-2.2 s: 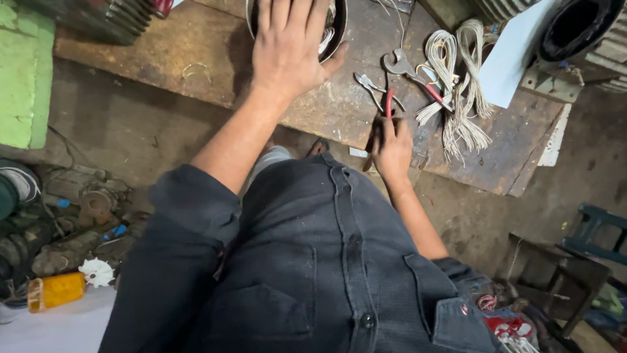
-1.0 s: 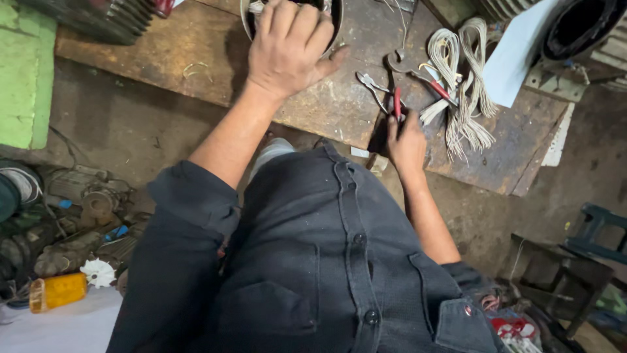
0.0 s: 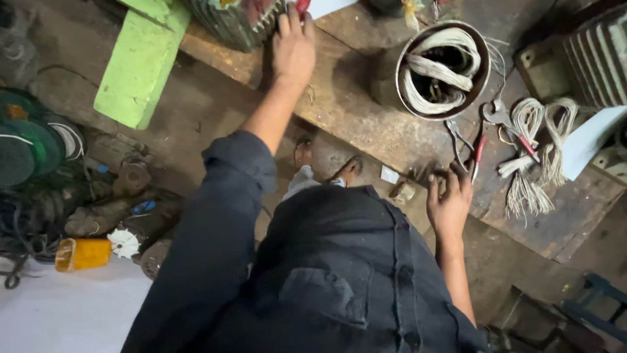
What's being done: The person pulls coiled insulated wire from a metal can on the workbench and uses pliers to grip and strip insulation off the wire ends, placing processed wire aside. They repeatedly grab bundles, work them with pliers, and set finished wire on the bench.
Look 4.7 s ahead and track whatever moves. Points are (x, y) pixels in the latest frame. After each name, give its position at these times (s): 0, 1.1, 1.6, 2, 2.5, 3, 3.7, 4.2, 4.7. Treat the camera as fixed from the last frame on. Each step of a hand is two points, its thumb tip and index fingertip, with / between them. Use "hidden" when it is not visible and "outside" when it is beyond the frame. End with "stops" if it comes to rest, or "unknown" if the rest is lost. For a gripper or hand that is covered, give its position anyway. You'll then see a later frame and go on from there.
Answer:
large red-handled pliers: hidden hidden hidden outside (464, 167) (457, 145) (445, 145) (441, 129) (439, 155)
round metal can: (441, 71) (441, 71) (441, 71) (441, 71) (441, 71) (426, 81) (432, 88) (433, 69) (442, 60)
red-handled screwdriver: (303, 6) (361, 32) stops
long white wire bundle: (439, 72) (439, 72) (439, 72) (439, 72) (439, 72) (439, 72) (473, 47) (477, 36) hidden
right hand: (433, 177)/(441, 171) (458, 218)/(463, 216) (456, 229)/(464, 228) (460, 195)/(477, 181) (445, 175)/(434, 156) (463, 143)/(441, 138) (429, 161)/(430, 158) (414, 155)/(424, 136) (435, 187)/(419, 159)

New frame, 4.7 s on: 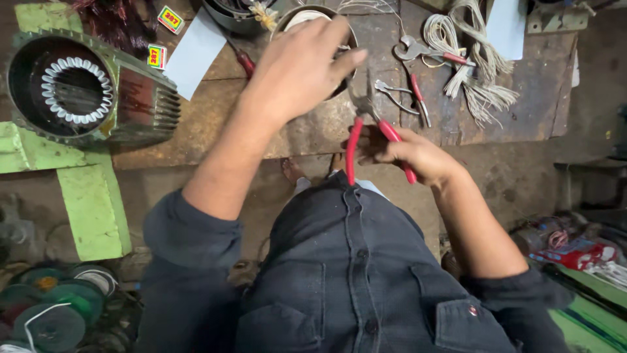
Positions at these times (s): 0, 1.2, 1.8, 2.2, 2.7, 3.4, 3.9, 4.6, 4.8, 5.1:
large red-handled pliers: (372, 126) (358, 112) (383, 112) (385, 118) (356, 104) (359, 109) (334, 89) (345, 91) (351, 76) (403, 24)
round metal can: (315, 51) (315, 46) (324, 56) (328, 64) (307, 46) (305, 40) (303, 43) (303, 47) (310, 65) (324, 64)
long white wire bundle: hidden (311, 24) (311, 24) (311, 24) (297, 12) (274, 51) (272, 59) (278, 68) (298, 67) (304, 22)
left hand: (361, 55)/(338, 39) (349, 78)/(316, 69) (347, 101)/(311, 94) (340, 112)/(312, 102) (325, 100)/(292, 80) (352, 74)/(326, 67) (340, 89)/(308, 93) (333, 101)/(311, 100) (324, 72)/(306, 82) (315, 14)/(319, 45)
right hand: (385, 156)/(361, 138) (364, 122)/(337, 125) (381, 128)/(387, 139) (365, 144)/(375, 134) (347, 144)/(356, 109) (362, 117)/(346, 126) (334, 122)/(330, 87) (345, 111)/(342, 83) (361, 109)/(354, 85) (416, 60)/(403, 27)

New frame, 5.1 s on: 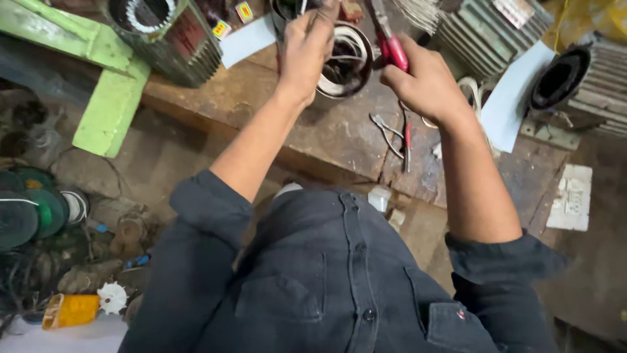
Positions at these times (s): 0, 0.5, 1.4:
large red-handled pliers: (386, 39) (399, 137) (381, 180)
long white wire bundle: (318, 15) (322, 41) (336, 50)
left hand: (323, 4)/(322, 33) (315, 4)/(323, 19) (329, 33)/(318, 50)
right hand: (388, 69)/(388, 45) (394, 155)/(386, 139) (371, 196)/(374, 176)

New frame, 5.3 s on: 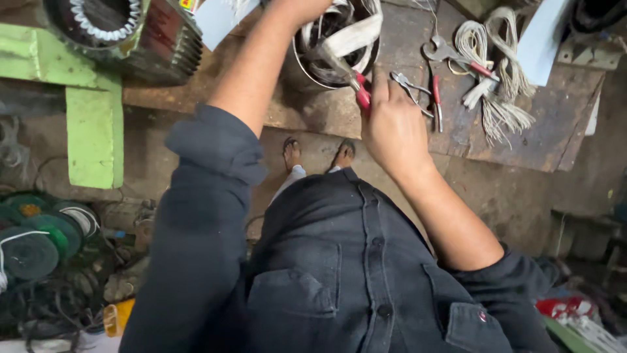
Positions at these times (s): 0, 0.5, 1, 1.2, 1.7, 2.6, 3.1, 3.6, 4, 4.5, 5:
large red-handled pliers: (355, 84) (362, 76) (372, 96) (383, 92) (386, 74) (450, 107) (451, 127) (462, 148) (449, 143) (419, 120) (406, 115)
round metal can: (335, 49) (335, 49) (344, 53) (343, 54) (340, 35) (336, 43) (336, 43) (336, 43) (336, 43) (336, 43) (329, 47)
long white wire bundle: (351, 37) (371, 30) (373, 34) (385, 16) (382, 1) hidden hidden (422, 37) (419, 23) stops
right hand: (367, 102)/(385, 67) (367, 98)/(398, 75) (376, 120)/(398, 117) (354, 106)/(357, 111) (378, 95)/(393, 88) (446, 130)/(453, 134) (446, 145)/(449, 145) (455, 160)/(457, 155) (443, 159)/(454, 146) (414, 139)/(425, 120) (405, 139)/(409, 123)

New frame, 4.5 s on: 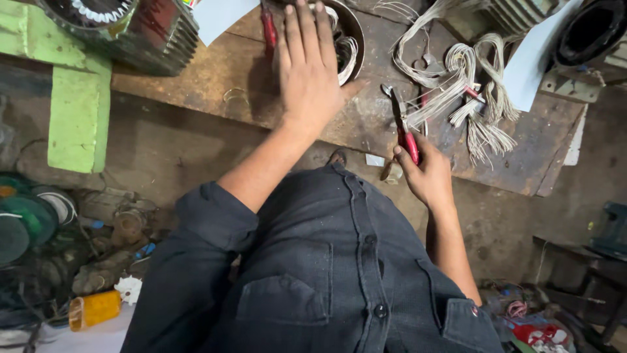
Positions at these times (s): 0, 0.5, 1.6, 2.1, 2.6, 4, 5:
large red-handled pliers: (404, 132) (390, 125) (389, 72) (382, 82) (372, 71) (350, 73) (384, 94)
round metal can: (328, 44) (319, 51) (338, 59) (340, 47) hidden (319, 27) (322, 17)
white wire coil: (328, 14) (315, 21) (326, 21) (342, 23) outside hidden outside
left hand: (366, 82)/(314, 5) (350, 93)/(332, 27) outside outside unknown
right hand: (397, 150)/(410, 133) (387, 148)/(393, 134) (386, 92)/(397, 105) (381, 103)/(385, 77) (376, 108)/(377, 86) (364, 84)/(333, 80) (373, 120)/(371, 99)

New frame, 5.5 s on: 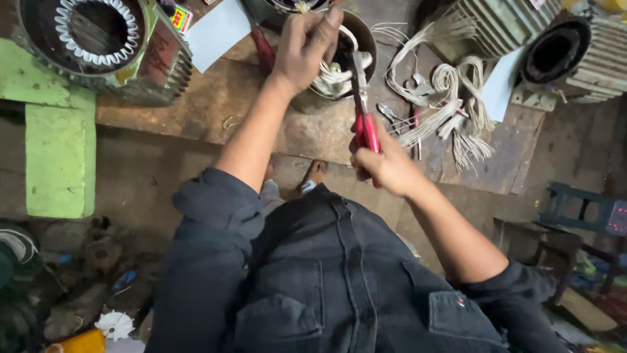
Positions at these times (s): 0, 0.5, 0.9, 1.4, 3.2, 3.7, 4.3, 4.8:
large red-handled pliers: (363, 116) (385, 112) (360, 114) (400, 130) (376, 136) (382, 146) (374, 121) (378, 126)
round metal can: (335, 61) (332, 73) (339, 62) (344, 70) hidden hidden (339, 90) (341, 88)
white wire coil: (338, 41) (334, 44) (331, 47) (347, 43) (346, 87) (363, 101) (351, 80) (357, 82)
left hand: (339, 17)/(327, 55) (390, 37)/(359, 36) (378, 68)/(351, 79) (338, 6)/(337, 28) unknown
right hand: (362, 159)/(359, 133) (398, 116)/(357, 109) (360, 138)/(351, 138) (407, 160)/(386, 145) (367, 155)/(385, 116) (384, 170)/(396, 159) (380, 138)/(381, 111) (387, 142)/(407, 115)

